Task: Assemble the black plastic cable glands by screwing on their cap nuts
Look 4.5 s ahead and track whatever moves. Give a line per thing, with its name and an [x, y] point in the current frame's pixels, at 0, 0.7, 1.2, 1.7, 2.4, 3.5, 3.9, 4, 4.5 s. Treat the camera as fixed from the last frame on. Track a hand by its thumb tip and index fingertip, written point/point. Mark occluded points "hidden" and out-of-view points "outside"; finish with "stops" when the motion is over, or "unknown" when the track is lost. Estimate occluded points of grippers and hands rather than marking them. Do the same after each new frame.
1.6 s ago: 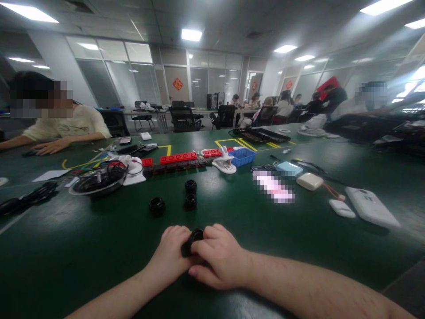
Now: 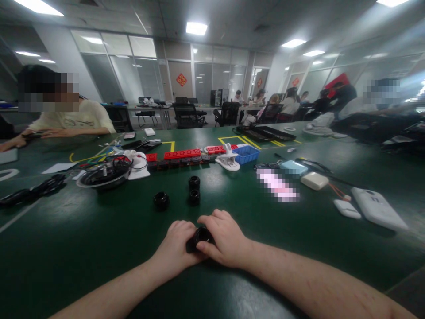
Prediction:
right hand: [195, 246]/[199, 226] [193, 259]/[197, 236] [201, 250]/[196, 235] [188, 259]/[197, 242] [186, 290]/[198, 268] [198, 237]/[199, 224] [198, 240]/[199, 223] [197, 241]/[199, 223] [200, 234]/[200, 227]

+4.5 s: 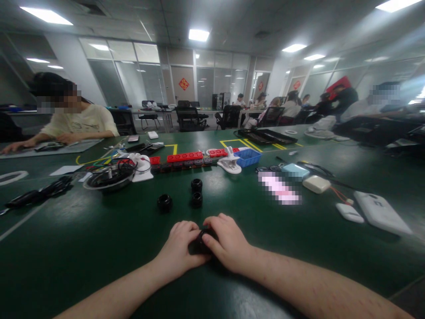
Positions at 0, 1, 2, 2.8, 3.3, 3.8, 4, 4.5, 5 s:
left hand: [208, 255]/[205, 242] [203, 255]/[203, 245] [203, 253]/[203, 243] [200, 247]/[199, 242] [203, 247]/[199, 241] [205, 248]/[199, 240] [206, 247]/[200, 239] [206, 250]/[200, 242] [209, 251]/[200, 244]
right hand: [203, 236]/[203, 229] [199, 252]/[198, 236] [198, 258]/[197, 233] [191, 290]/[198, 259] [198, 261]/[199, 245] [202, 244]/[202, 231] [202, 241]/[202, 229] [201, 241]/[203, 229] [200, 244]/[202, 229]

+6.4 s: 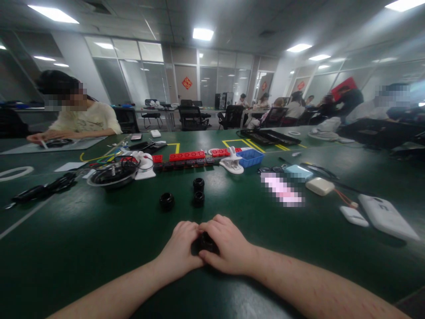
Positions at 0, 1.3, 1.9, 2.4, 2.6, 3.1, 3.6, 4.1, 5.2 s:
right hand: [203, 256]/[199, 235] [191, 293]/[194, 263] [194, 291]/[201, 267] [202, 253]/[201, 236] [204, 245]/[203, 229] [204, 240]/[204, 223] [204, 238]/[204, 229] [201, 249]/[201, 236] [202, 251]/[199, 236]

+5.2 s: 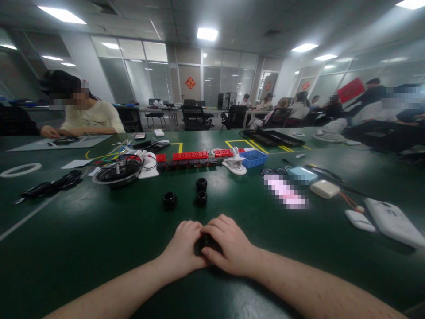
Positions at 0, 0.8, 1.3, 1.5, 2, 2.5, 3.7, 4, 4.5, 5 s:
black plastic cable gland with cap nut: [206, 243] [197, 245] [203, 240] [203, 238] [204, 239] [206, 242] stops
right hand: [205, 251]/[202, 236] [196, 273]/[200, 255] [198, 279]/[206, 269] [202, 264]/[209, 259] [207, 241]/[208, 230] [204, 244]/[206, 228] [202, 262]/[203, 236] [204, 257]/[203, 239] [207, 249]/[203, 239] [206, 251]/[206, 239]

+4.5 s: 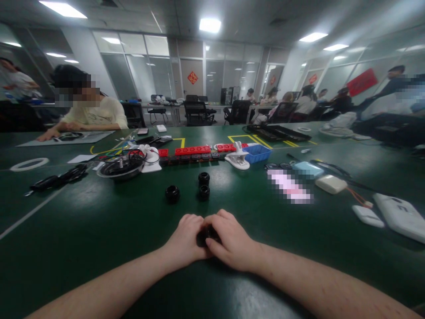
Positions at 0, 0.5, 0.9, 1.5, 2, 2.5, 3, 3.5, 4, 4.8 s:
left hand: [212, 249]/[208, 236] [209, 247]/[208, 237] [206, 246]/[206, 238] [206, 241]/[206, 239] [207, 239]/[204, 235] [211, 241]/[204, 233] [212, 242]/[204, 235] [211, 242]/[206, 233] [213, 247]/[207, 235] [207, 247]/[208, 236]
right hand: [210, 241]/[205, 231] [208, 243]/[208, 231] [211, 244]/[206, 232] [203, 273]/[200, 258] [209, 255]/[212, 253] [210, 236]/[209, 225] [207, 235]/[208, 220] [205, 242]/[204, 220] [203, 255]/[200, 228] [210, 246]/[204, 232]

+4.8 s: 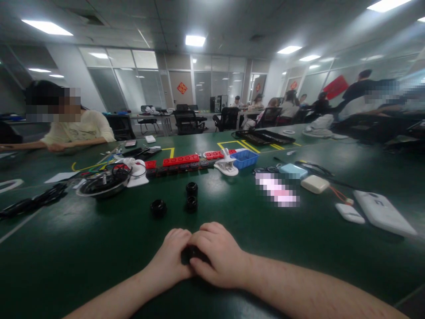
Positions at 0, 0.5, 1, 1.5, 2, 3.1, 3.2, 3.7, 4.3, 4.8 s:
right hand: [194, 263]/[188, 248] [194, 258]/[195, 242] [193, 260]/[193, 243] [176, 289]/[191, 257] [176, 311]/[186, 276] [193, 252]/[192, 230] [194, 250]/[193, 230] [189, 256]/[191, 232] [191, 255]/[190, 235] [191, 268]/[189, 247]

